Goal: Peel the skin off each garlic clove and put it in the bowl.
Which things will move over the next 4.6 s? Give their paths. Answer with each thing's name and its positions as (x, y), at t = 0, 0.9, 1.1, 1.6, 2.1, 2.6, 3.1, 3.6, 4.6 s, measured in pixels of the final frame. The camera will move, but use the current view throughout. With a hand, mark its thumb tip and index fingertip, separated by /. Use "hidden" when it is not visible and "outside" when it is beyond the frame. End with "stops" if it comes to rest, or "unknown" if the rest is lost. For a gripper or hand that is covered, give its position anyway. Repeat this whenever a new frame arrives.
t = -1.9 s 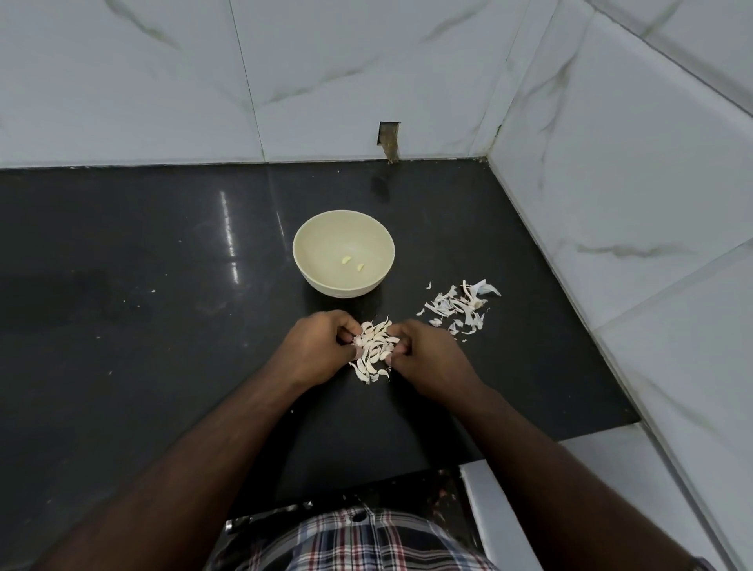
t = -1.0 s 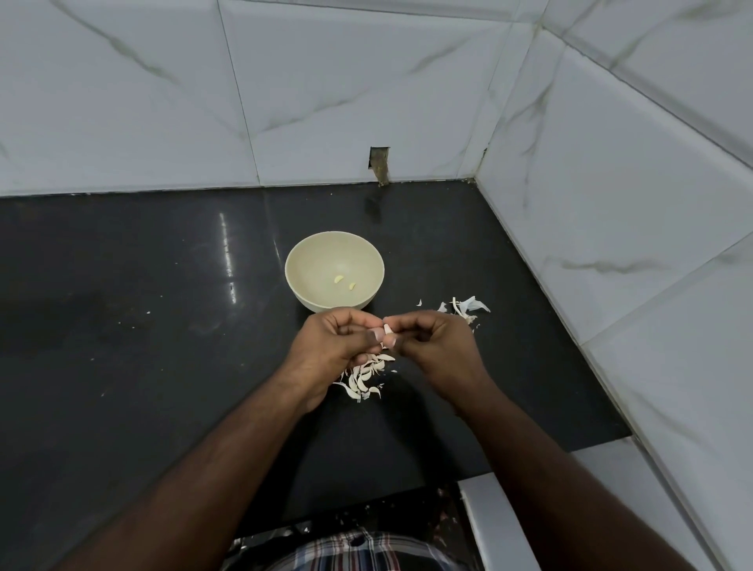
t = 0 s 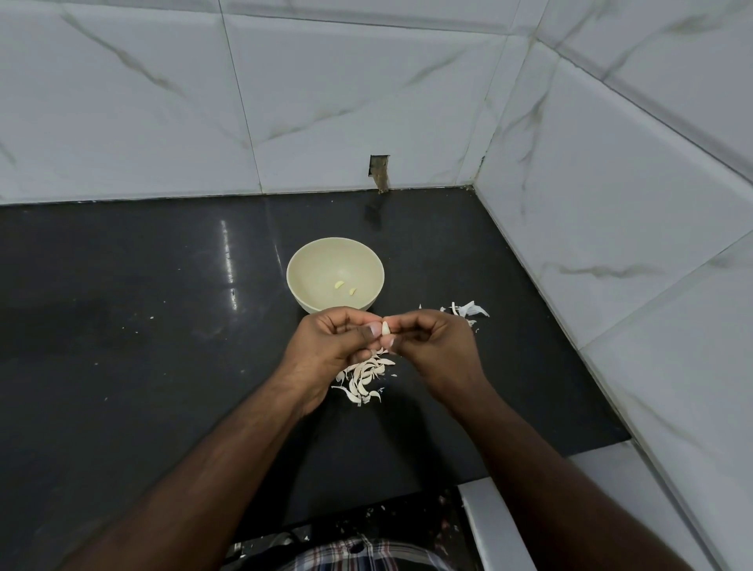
garlic clove: (385, 330) (384, 335) (385, 333) (387, 328) (384, 315) (383, 310) (391, 320) (385, 324) (382, 320)
left hand: (378, 329)/(382, 325) (387, 341)/(386, 330) (387, 341)/(385, 332) (387, 336)/(386, 327) (383, 325)/(384, 316) (381, 314)/(380, 305) (392, 323)/(392, 316) (382, 329)/(386, 320) (386, 334)/(383, 312)
right hand: (384, 341)/(382, 326) (388, 331)/(386, 331) (390, 332)/(388, 328) (392, 332)/(393, 321) (390, 322)/(396, 308) (413, 319)/(402, 317) (424, 313)/(421, 303) (393, 334)/(391, 333) (387, 321)/(385, 322)

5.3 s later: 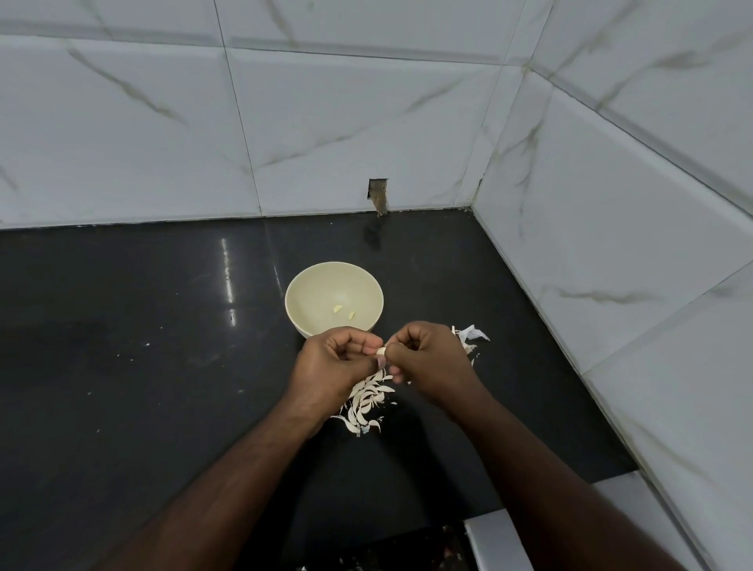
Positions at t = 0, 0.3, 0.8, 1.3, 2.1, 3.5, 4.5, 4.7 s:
garlic clove: (381, 352) (383, 349) (380, 346) (384, 354) (384, 351) (369, 342) (380, 343) (379, 346)
left hand: (381, 363)/(379, 345) (381, 358)/(382, 342) (375, 351)/(382, 339) (380, 359)/(377, 349) (379, 353)/(377, 343) (370, 346)/(374, 333) (377, 351)/(379, 341) (375, 353)/(380, 342)
right hand: (391, 355)/(391, 360) (393, 354)/(393, 361) (444, 349)/(426, 339) (390, 358)/(384, 354) (392, 349)/(388, 346) (437, 354)/(426, 350) (394, 345)/(385, 351) (395, 348)/(384, 352)

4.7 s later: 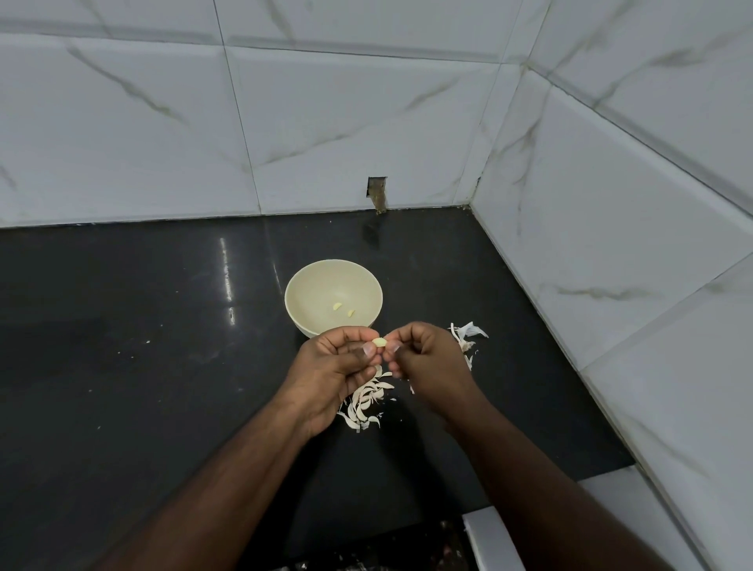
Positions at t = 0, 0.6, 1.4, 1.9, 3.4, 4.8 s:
garlic clove: (379, 343) (384, 353) (378, 357) (376, 355) (324, 311) (324, 311)
left hand: (375, 350)/(379, 339) (380, 353)/(378, 336) (373, 358)/(373, 345) (372, 357)/(381, 340) (342, 386)/(345, 375) (330, 388)/(345, 391)
right hand: (394, 345)/(383, 348) (395, 352)/(392, 361) (409, 347)/(406, 354) (403, 346)/(399, 327) (367, 315)/(364, 309) (364, 380)/(355, 377)

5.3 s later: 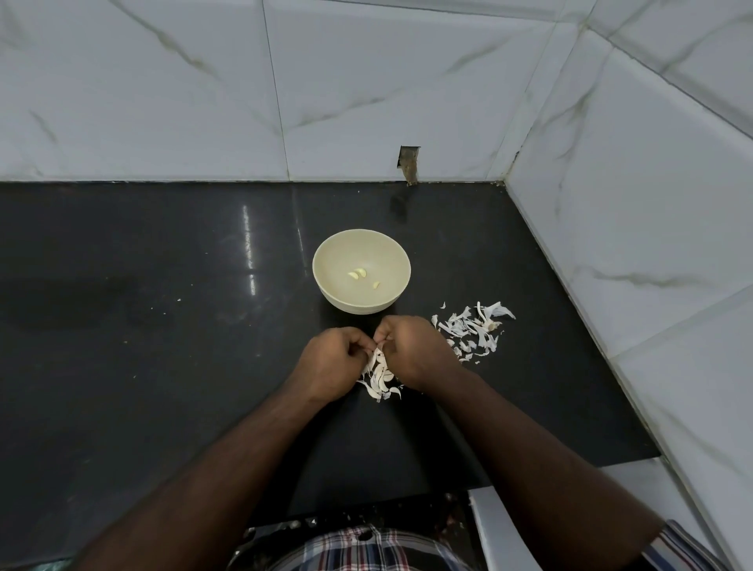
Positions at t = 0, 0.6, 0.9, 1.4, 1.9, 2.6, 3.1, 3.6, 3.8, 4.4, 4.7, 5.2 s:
garlic clove: hidden hidden (378, 354) (388, 338) (405, 328) (412, 325) (403, 319) (413, 323) (408, 323) (411, 318) stops
left hand: (364, 351)/(376, 350) (367, 361)/(374, 356) (363, 361)/(372, 357) (387, 338)/(386, 331) (399, 331)/(403, 323) (405, 329)/(411, 323) (400, 325)/(406, 318) (409, 329)/(417, 335) (407, 322)/(405, 334) (404, 314)/(406, 316) (403, 318)/(407, 318) (405, 318)/(412, 319)
right hand: (390, 344)/(379, 344) (384, 347)/(383, 352) (375, 355)/(379, 353) (393, 337)/(387, 330) (409, 336)/(405, 334) (421, 329)/(415, 334) (465, 325)/(466, 338) (418, 327)/(410, 313) (413, 325)/(408, 316) stops

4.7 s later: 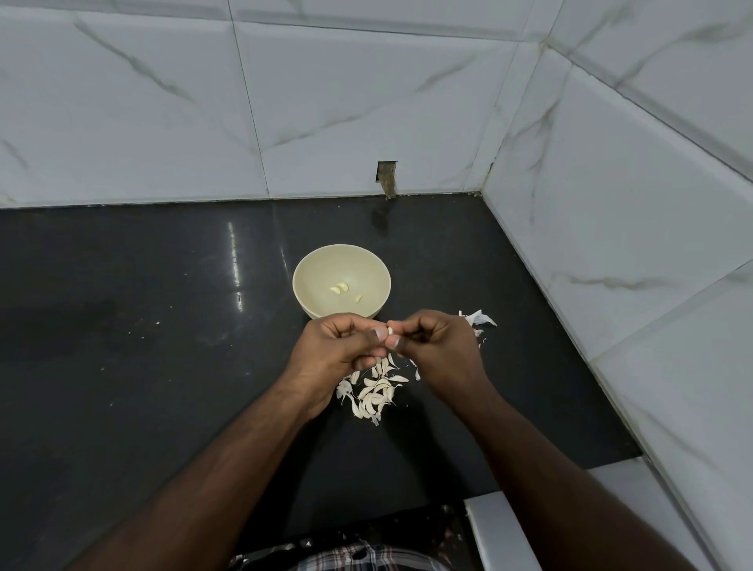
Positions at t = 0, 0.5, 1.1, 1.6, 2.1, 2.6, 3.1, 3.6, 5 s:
left hand: (382, 332)/(386, 332) (385, 332)/(392, 333) (387, 339)/(389, 333) (391, 346)/(392, 338) (386, 345)/(390, 342) (379, 335)/(384, 327) (385, 334)/(385, 327) (382, 341)/(387, 338) (378, 338)/(378, 330)
right hand: (386, 340)/(387, 331) (390, 339)/(388, 327) (396, 331)/(393, 327) (399, 338)/(401, 325) (398, 340)/(400, 327) (442, 327)/(430, 324) (395, 340)/(389, 337) (393, 348)/(390, 349) (390, 334)/(385, 337)

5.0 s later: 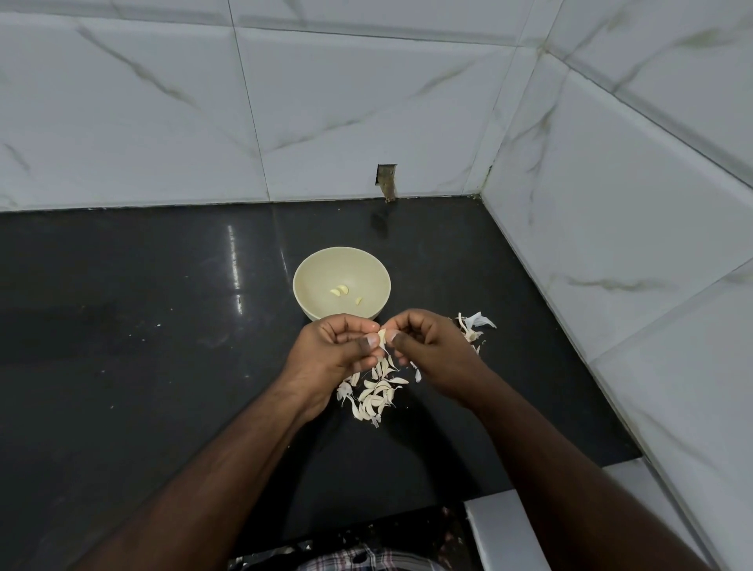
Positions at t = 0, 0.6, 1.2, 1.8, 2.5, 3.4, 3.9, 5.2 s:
left hand: (378, 339)/(378, 332) (389, 347)/(386, 333) (392, 344)/(384, 333) (381, 348)/(382, 337) (383, 344)/(382, 322) (391, 343)/(392, 330) (370, 332)/(369, 319) (381, 334)/(381, 320)
right hand: (390, 336)/(385, 339) (401, 341)/(400, 346) (388, 338)/(391, 343) (393, 342)/(391, 344) (392, 338)/(387, 334) (399, 337)/(396, 338) (448, 333)/(439, 325) (394, 338)/(390, 334)

